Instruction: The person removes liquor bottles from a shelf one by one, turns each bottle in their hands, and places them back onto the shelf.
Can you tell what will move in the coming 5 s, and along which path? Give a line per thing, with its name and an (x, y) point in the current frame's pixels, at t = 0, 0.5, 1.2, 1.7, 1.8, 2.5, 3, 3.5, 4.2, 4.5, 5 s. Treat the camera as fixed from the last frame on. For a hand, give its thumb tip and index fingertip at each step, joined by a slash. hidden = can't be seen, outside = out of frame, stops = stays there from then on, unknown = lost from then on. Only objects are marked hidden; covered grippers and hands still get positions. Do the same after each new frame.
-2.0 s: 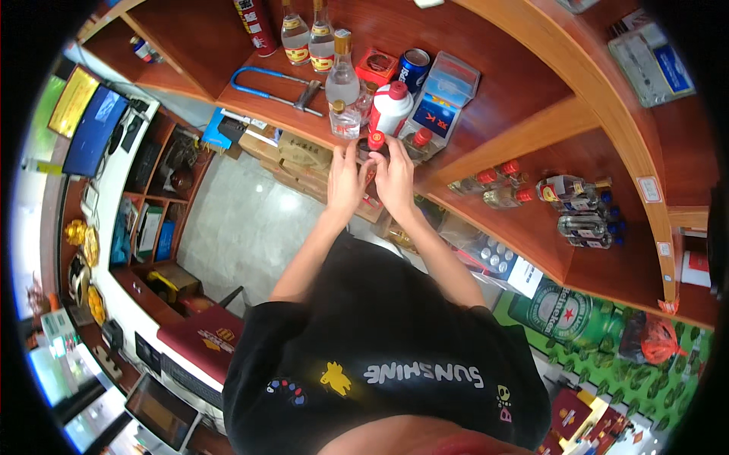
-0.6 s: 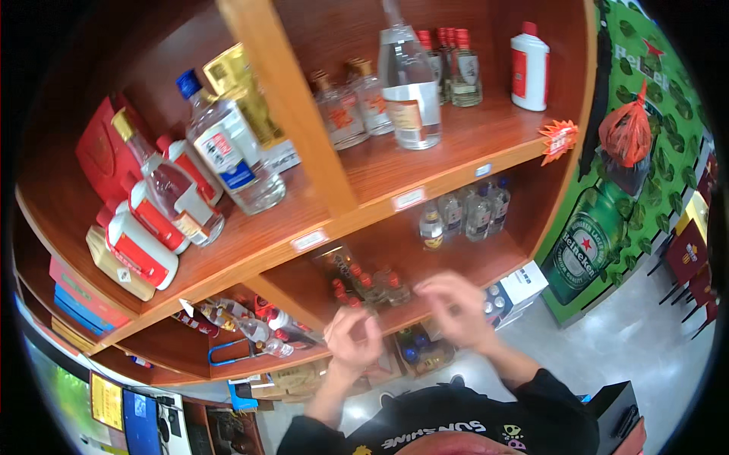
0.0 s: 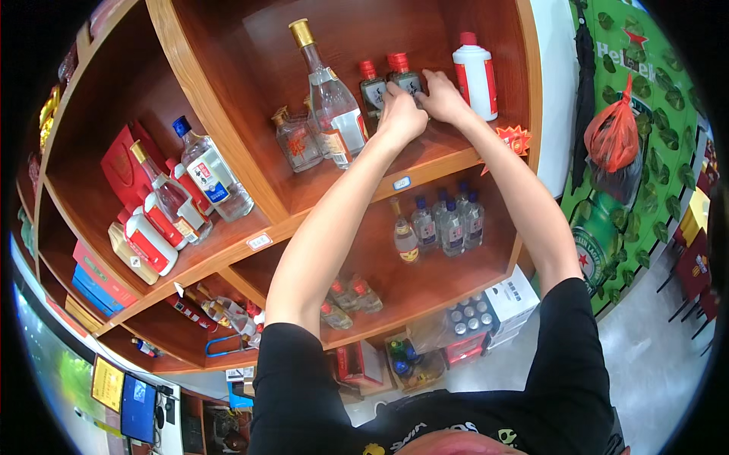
small clear flat liquor bottle with red cap: (404, 86) (443, 85) (415, 339) (400, 344) (401, 347) (401, 290) (369, 269) (362, 270) (355, 267) stops
left hand: (416, 108)/(395, 87) (436, 102)/(423, 76) (405, 339)/(413, 335) (381, 344)/(403, 339) (384, 345)/(405, 342) (398, 338)/(391, 328) (373, 357)/(372, 350) (355, 349)/(358, 342) (351, 292)/(353, 278) (413, 178)/(416, 154) (403, 104)/(371, 79)
right hand: (417, 94)/(421, 73) (448, 95)/(456, 77) (423, 331)/(421, 325) (396, 331)/(398, 318) (395, 331)/(397, 323) (406, 290)/(405, 276) (374, 269)/(374, 256) (373, 268)/(372, 253) (395, 248)/(393, 240) (426, 119)/(422, 112) (375, 61)/(368, 50)

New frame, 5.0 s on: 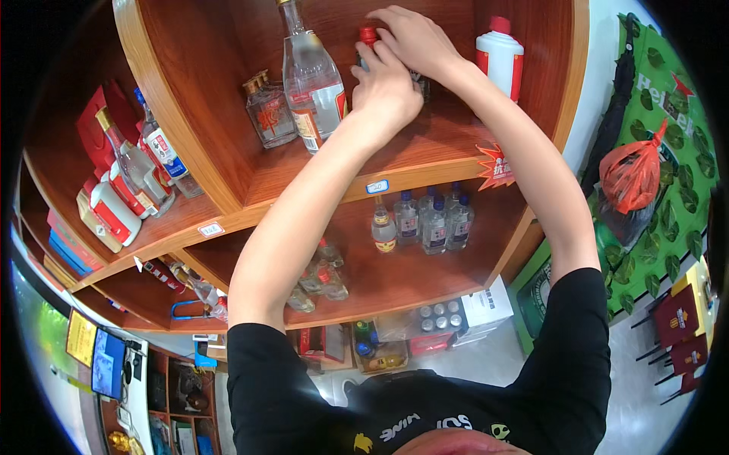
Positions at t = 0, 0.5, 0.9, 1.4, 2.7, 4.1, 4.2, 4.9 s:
small clear flat liquor bottle with red cap: (371, 66) (379, 60) (542, 191) (399, 332) (388, 289) (365, 262) (366, 255) (384, 324)
left hand: (409, 83)/(377, 48) (396, 65)/(363, 43) (511, 221)/(516, 164) (388, 326)/(401, 326) (386, 292)/(380, 280) (373, 279)/(351, 261) (375, 277)/(353, 260) (379, 334)/(369, 313)
right hand: (386, 28)/(380, 14) (377, 38)/(379, 24) (595, 208)/(622, 156) (410, 309)/(407, 299) (392, 293)/(395, 279) (367, 263)/(371, 253) (370, 262)/(373, 250) (395, 329)/(403, 313)

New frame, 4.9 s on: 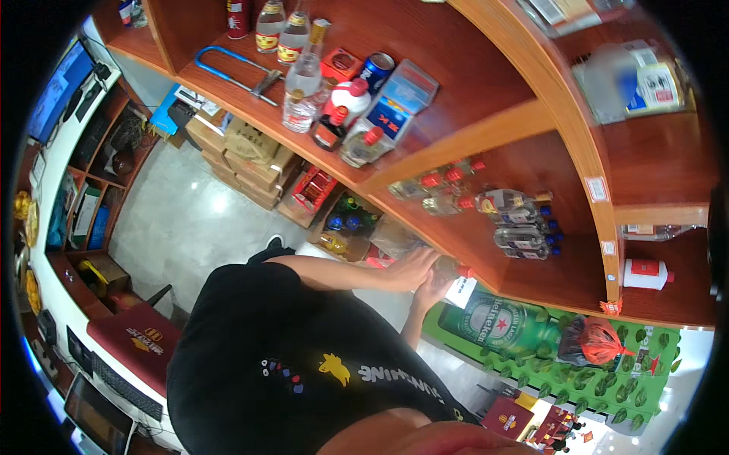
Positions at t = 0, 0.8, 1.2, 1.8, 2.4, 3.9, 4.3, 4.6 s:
small clear flat liquor bottle with red cap: (444, 271) (620, 28) outside outside outside stops
left hand: (429, 271)/(439, 249) (552, 32)/outside outside outside unknown
right hand: (429, 270)/(448, 265) (549, 50)/(601, 44) (542, 10)/(583, 13) outside/(567, 21) outside (587, 444)/(580, 423) (598, 426)/(592, 413) (598, 422)/(593, 413)

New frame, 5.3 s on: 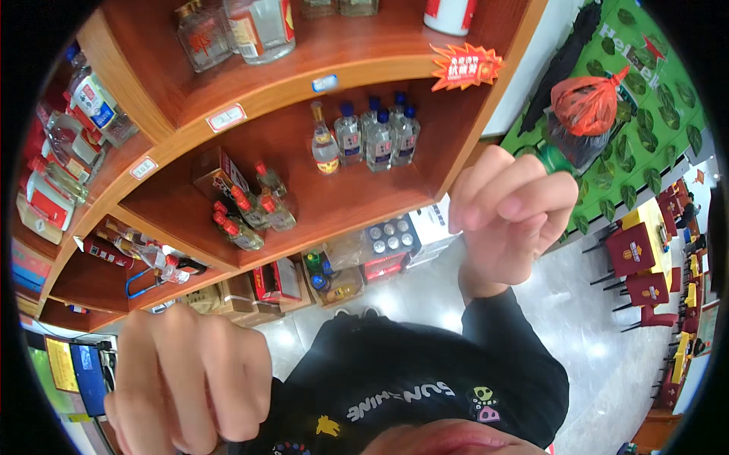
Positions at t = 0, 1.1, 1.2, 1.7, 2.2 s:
small clear flat liquor bottle with red cap: (359, 6) outside outside (468, 156) (360, 244)
left hand: outside outside outside (465, 204)/(428, 145) (356, 254)/(362, 253)
right hand: (539, 221)/(510, 203) outside outside (479, 176)/(464, 111) (373, 237)/(366, 231)

